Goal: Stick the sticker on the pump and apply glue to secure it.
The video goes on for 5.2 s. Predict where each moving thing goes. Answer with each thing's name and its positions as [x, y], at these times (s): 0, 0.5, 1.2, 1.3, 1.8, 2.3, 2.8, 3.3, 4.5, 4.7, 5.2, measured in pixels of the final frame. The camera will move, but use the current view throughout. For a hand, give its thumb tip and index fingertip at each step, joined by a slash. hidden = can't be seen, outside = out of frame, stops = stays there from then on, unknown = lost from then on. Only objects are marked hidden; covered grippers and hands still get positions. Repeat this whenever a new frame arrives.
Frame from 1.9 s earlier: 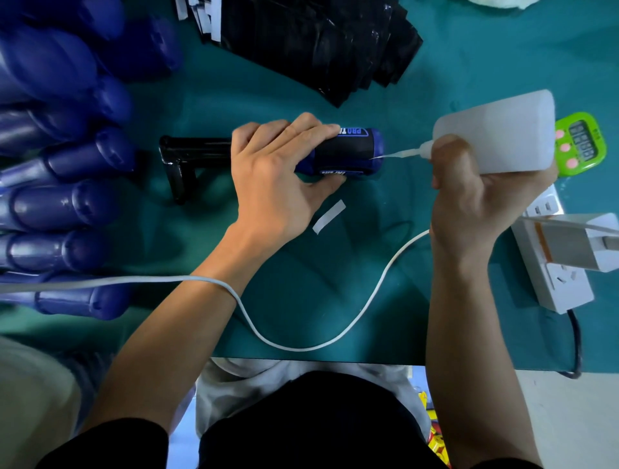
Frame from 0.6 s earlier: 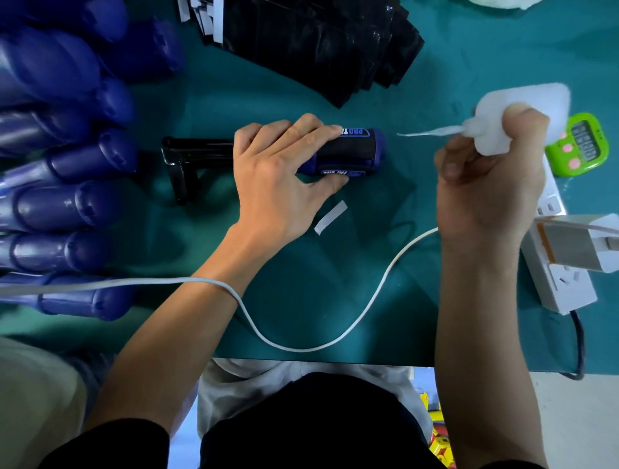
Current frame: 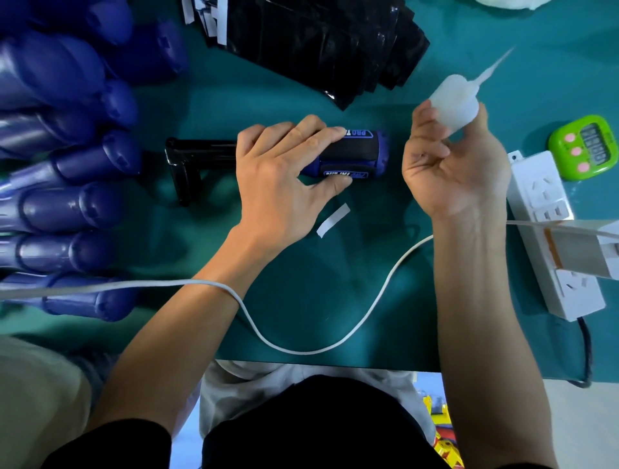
left hand: [348, 170]/[333, 133] [344, 171]/[332, 133] [349, 166]/[332, 130] [349, 167]/[332, 131] [345, 162]/[333, 133] [340, 161]/[335, 138] [338, 165]/[336, 142] [336, 167]/[335, 144] [314, 159]/[329, 142] [306, 156]/[327, 143] [327, 155]/[323, 127]
right hand: [466, 100]/[428, 102] [405, 163]/[398, 141] [366, 169]/[371, 125] [368, 167]/[373, 125] [364, 173]/[375, 129] [358, 170]/[373, 138] [361, 168]/[373, 134] [363, 172]/[372, 139] [364, 174]/[373, 143] [366, 174]/[372, 144] [381, 173]/[373, 142]

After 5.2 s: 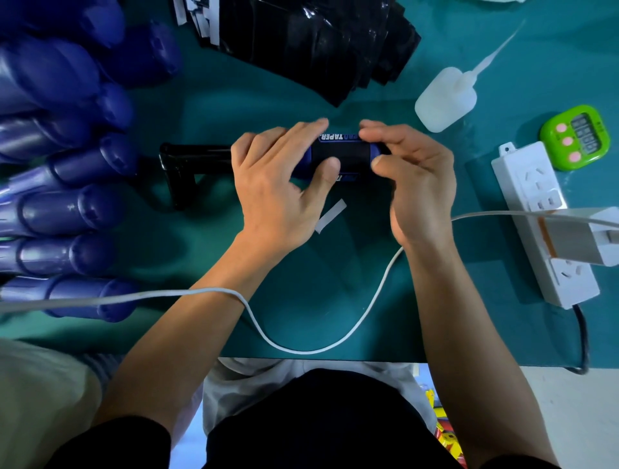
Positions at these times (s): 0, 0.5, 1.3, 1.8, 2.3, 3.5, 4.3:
blue and black pump with ProTaper sticker: [275, 160] [275, 160] [276, 165] [276, 165] [277, 166] [348, 223] [350, 226]
left hand: [323, 150]/[318, 123] [311, 143]/[321, 135] [284, 142]/[279, 105] [310, 143]/[303, 104] [301, 147]/[308, 116] [324, 153]/[318, 111] [330, 155]/[325, 120]
right hand: [377, 167]/[368, 136] [363, 160]/[364, 140] [367, 156]/[349, 136] [361, 155]/[347, 136] [379, 144]/[354, 130] [341, 140]/[313, 147] [338, 144]/[308, 147]

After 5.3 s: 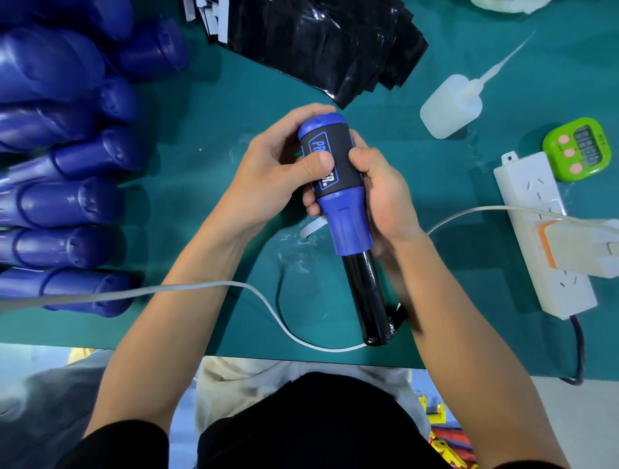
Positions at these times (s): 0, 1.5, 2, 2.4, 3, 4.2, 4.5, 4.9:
blue and black pump with ProTaper sticker: [349, 228] [349, 231] [354, 238] [337, 236] [317, 236] [325, 235] [325, 236] [314, 234]
left hand: [335, 156]/[332, 121] [318, 133]/[338, 121] [321, 140]/[332, 134] [311, 141]/[333, 131] [306, 131]/[324, 138] [320, 147]/[334, 132] [323, 142]/[337, 133] [301, 122]/[316, 125]
right hand: [342, 156]/[318, 144] [344, 151]/[300, 151] [341, 144]/[295, 176] [322, 188]/[295, 149] [307, 205]/[294, 153] [343, 142]/[298, 153] [352, 138]/[303, 143] [292, 199]/[303, 143]

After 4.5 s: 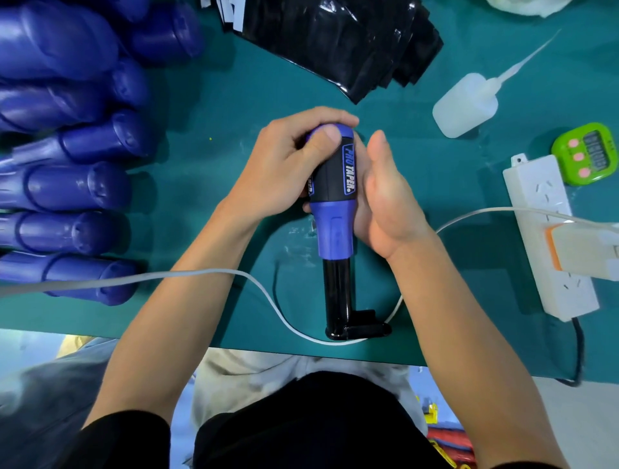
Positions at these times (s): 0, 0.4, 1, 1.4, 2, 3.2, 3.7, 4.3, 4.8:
blue and black pump with ProTaper sticker: [335, 231] [324, 227] [357, 164] [350, 164] [360, 160] [364, 164] [372, 167] [365, 166] [375, 156]
left hand: [338, 135]/[352, 127] [317, 115]/[332, 118] [306, 116]/[285, 74] [281, 101]/[282, 84] [280, 99]/[292, 89] [308, 182]/[326, 114] [320, 186]/[315, 132] [277, 176]/[312, 128] [289, 170]/[318, 99]
right hand: [367, 133]/[316, 137] [304, 192]/[316, 136] [359, 188]/[353, 147] [362, 186]/[357, 149] [369, 183]/[362, 151] [353, 177]/[364, 142] [355, 181]/[370, 154] [364, 179]/[362, 156] [377, 171]/[376, 137]

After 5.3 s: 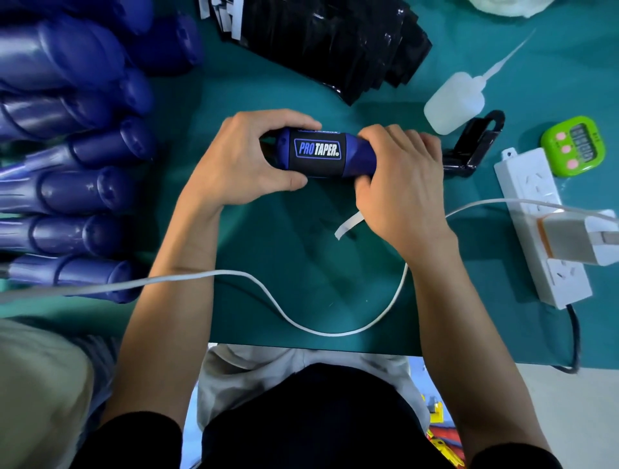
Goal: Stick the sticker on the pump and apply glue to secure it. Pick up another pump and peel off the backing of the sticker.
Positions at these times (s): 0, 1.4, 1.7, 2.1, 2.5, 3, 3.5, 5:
blue and black pump with ProTaper sticker: [369, 158] outside outside outside outside outside stops
plain all-blue pump: hidden hidden hidden hidden hidden hidden outside [356, 135]
left hand: [302, 181]/[315, 129] outside outside outside outside [429, 139]/[472, 131] [135, 156]/[95, 98] [294, 155]/[275, 99]
right hand: [374, 172]/[366, 144] outside outside outside outside outside [251, 105]/[230, 23] [401, 163]/[371, 125]

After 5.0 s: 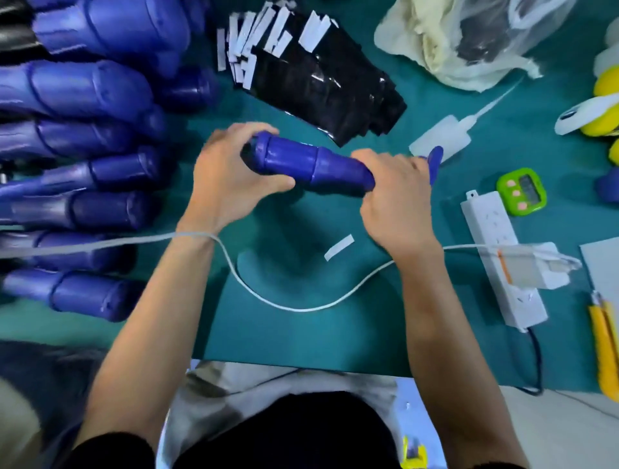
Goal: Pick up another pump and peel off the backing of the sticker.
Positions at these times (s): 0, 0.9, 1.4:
plain all-blue pump: [343, 172] [351, 188] hidden
left hand: [291, 184]/[278, 138] [298, 201]/[292, 166] unknown
right hand: [380, 197]/[356, 165] [342, 203]/[349, 172] unknown

